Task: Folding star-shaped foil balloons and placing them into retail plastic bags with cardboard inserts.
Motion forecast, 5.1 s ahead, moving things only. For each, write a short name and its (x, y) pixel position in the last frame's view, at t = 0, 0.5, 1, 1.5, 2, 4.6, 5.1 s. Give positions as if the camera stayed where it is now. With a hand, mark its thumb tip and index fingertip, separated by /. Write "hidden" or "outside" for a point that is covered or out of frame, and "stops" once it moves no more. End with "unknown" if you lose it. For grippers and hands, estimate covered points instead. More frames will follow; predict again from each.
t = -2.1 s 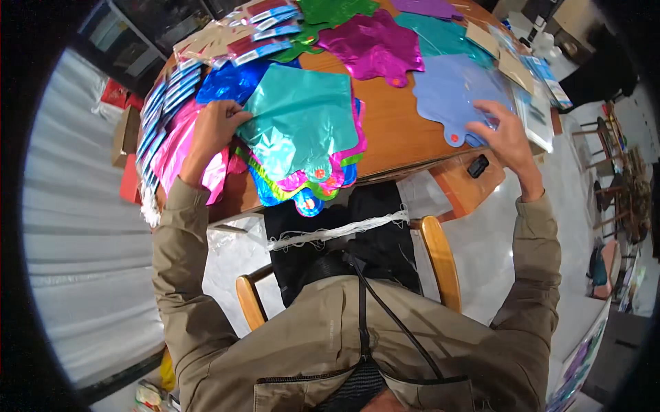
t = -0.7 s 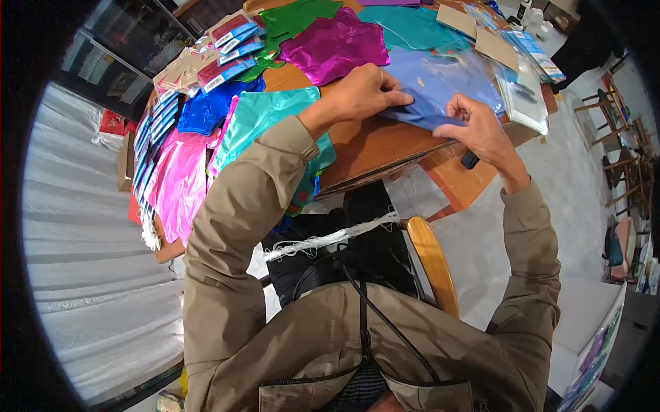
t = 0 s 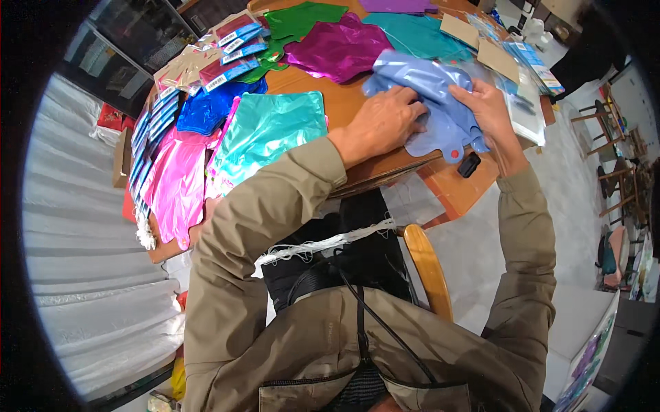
light blue star foil balloon: (431, 88) (539, 23) (364, 94) (286, 142) (282, 151) stops
purple star foil balloon: (397, 5) (397, 5) (397, 5) (397, 5) (397, 5) outside outside
left hand: (414, 127)/(418, 110) (420, 126)/(422, 99) (331, 66)/(341, 61) (241, 130)/(239, 111) (225, 165)/(213, 134) (254, 188)/(257, 171) unknown
right hand: (452, 88)/(452, 90) (553, 27)/(549, 33) (357, 141)/(346, 130) (371, 130)/(363, 114) (415, 60)/(416, 52) (394, 10)/(397, 8) (394, 9)/(396, 7)

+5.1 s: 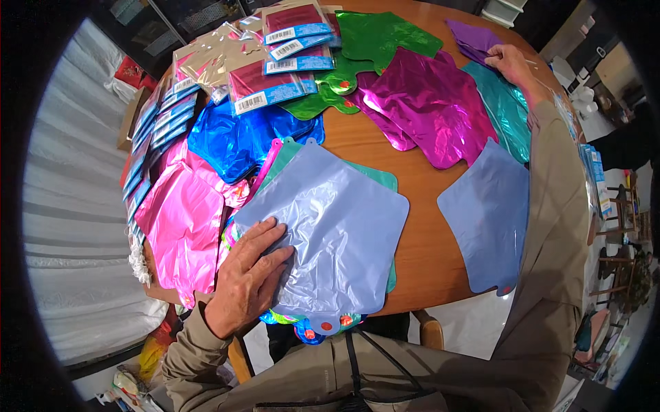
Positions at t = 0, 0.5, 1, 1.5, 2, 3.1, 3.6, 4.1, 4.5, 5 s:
light blue star foil balloon: (328, 235) (328, 235) (328, 235) (328, 235) (328, 235) (328, 235) (328, 235) (328, 235) (395, 241) (390, 256)
purple star foil balloon: (474, 41) (472, 42) (478, 48) (471, 40) (544, 43) (329, 202) (316, 230) (304, 255) (304, 258) (301, 272)
stack of multicolored star foil balloons: (323, 242) (323, 242) (323, 242) (323, 242) (323, 242) (323, 242) (323, 242) (323, 242) (321, 220) (318, 231)
right hand: (486, 60)/(488, 58) (484, 58)/(486, 55) (489, 50)/(492, 52) (488, 47)/(488, 49) (554, 28)/(555, 33) (390, 217)/(393, 211) (364, 245)/(392, 238) (382, 307)/(383, 307) (355, 306)/(355, 311) (339, 327)/(339, 334)

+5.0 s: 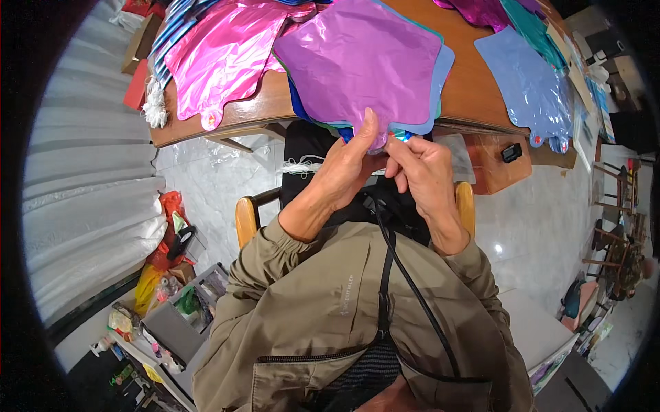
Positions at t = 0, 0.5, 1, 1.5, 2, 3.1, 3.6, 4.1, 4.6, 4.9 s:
light blue star foil balloon: (441, 70) (445, 72) (445, 72) (449, 70) (450, 68) (449, 65) (456, 114) (458, 112) hidden hidden
purple star foil balloon: (363, 64) (366, 65) (365, 68) (368, 69) (368, 68) (367, 67) (378, 92) (378, 95) (390, 88) (392, 87)
stack of multicolored star foil balloons: (363, 67) (366, 69) (365, 71) (367, 72) (368, 71) (368, 69) (379, 94) (379, 98) (389, 91) (391, 90)
left hand: (368, 113)/(398, 135) (337, 100)/(375, 103) (367, 113)/(397, 133) (382, 113)/(408, 131) (383, 119)/(403, 126) (390, 129)/(406, 137) (397, 171)/(397, 182) (392, 163)/(393, 181) (397, 146)/(402, 164) (400, 140)/(405, 153)
right hand: (390, 139)/(385, 158) (422, 138)/(411, 152) (392, 146)/(387, 165) (437, 140)/(427, 150) (430, 133)/(423, 140) (404, 154)/(401, 159) (433, 37)/(439, 29) (381, 16)/(376, 7) (374, 20)/(378, 21) (370, 21)/(369, 21)

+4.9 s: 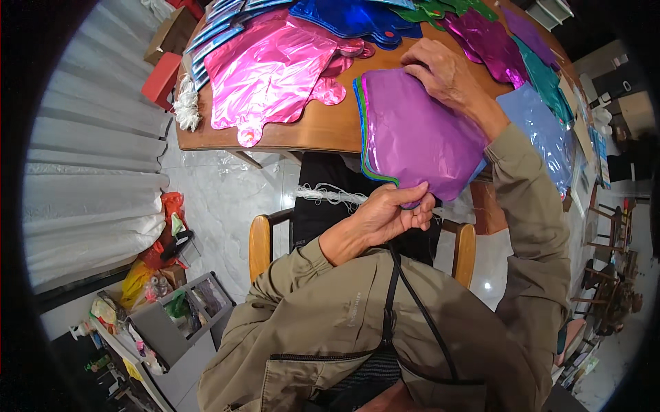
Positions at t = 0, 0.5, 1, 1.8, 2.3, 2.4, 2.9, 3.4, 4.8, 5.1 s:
light blue star foil balloon: hidden hidden (486, 151) (483, 138) (482, 143) (479, 144) (481, 155) hidden hidden hidden
left hand: (423, 184)/(426, 196) (424, 182)/(425, 193) (425, 180)/(423, 196) (418, 178)/(422, 191) (414, 177)/(416, 190) (414, 178)/(416, 190) (416, 179)/(418, 192) (422, 182)/(420, 198) (383, 165)/(390, 174) (380, 152)/(371, 162)
right hand: (409, 67)/(407, 66) (381, 83)/(374, 77) (477, 67)/(473, 58) (495, 97)/(488, 94) (495, 126)/(495, 124) (489, 124)/(490, 121) (481, 112)/(484, 110) (442, 82)/(448, 79) (423, 128)/(423, 106) (422, 124)/(423, 104)

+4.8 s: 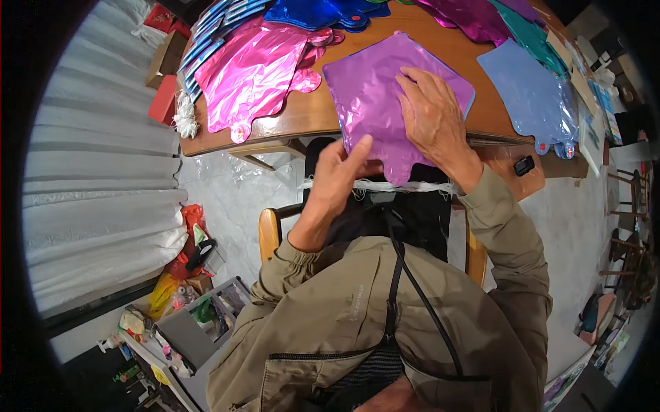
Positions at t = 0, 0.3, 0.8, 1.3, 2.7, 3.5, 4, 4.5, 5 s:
purple star foil balloon: (396, 103) (396, 102) (397, 100) (396, 102) (400, 100) (414, 106) (415, 104) (418, 105) (424, 102)
stack of multicolored star foil balloons: (396, 105) (396, 104) (397, 102) (396, 104) (400, 102) (406, 102) (407, 102) (408, 101) (415, 103)
left hand: (369, 140)/(380, 150) (363, 128)/(358, 140) (358, 106)/(334, 87) (351, 122)/(319, 106) (364, 125)/(351, 94) (373, 109)/(367, 76) (368, 122)/(382, 83) (383, 127)/(395, 89) (384, 127)/(399, 91)
right hand: (404, 99)/(400, 78) (403, 95)/(400, 76) (401, 97)/(400, 77) (404, 99)/(402, 80) (405, 100)/(402, 81) (405, 102)/(398, 88) (405, 105)/(401, 90) (426, 104)/(426, 91) (423, 160)/(416, 156)

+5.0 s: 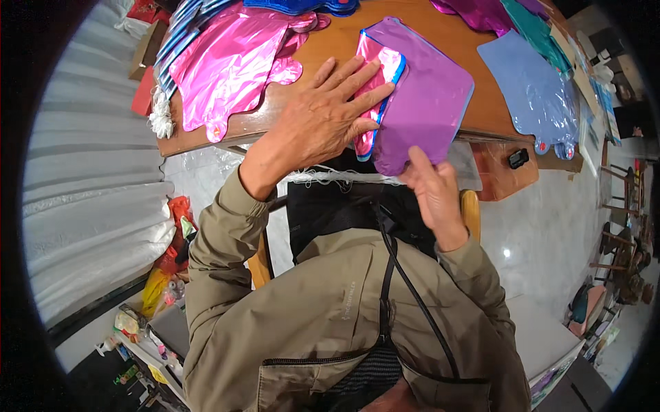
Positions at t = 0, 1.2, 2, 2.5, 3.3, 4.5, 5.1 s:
purple star foil balloon: (418, 95) (416, 76) (421, 73) (422, 69) (422, 71) (430, 77) (421, 79)
stack of multicolored star foil balloons: (407, 95) (407, 77) (411, 77) (412, 76) (412, 77) (420, 78) (409, 78)
left hand: (373, 122)/(390, 82) (360, 109)/(381, 53) (381, 105)/(392, 49) (383, 106)/(394, 49) (387, 104)/(399, 56) (391, 117)/(408, 59) (379, 134)/(404, 62)
right hand: (415, 156)/(407, 152) (424, 93)/(420, 82) (414, 100)/(418, 84) (413, 100)/(417, 84) (415, 94)/(419, 78) (451, 74)/(453, 74) (442, 95)/(443, 80)

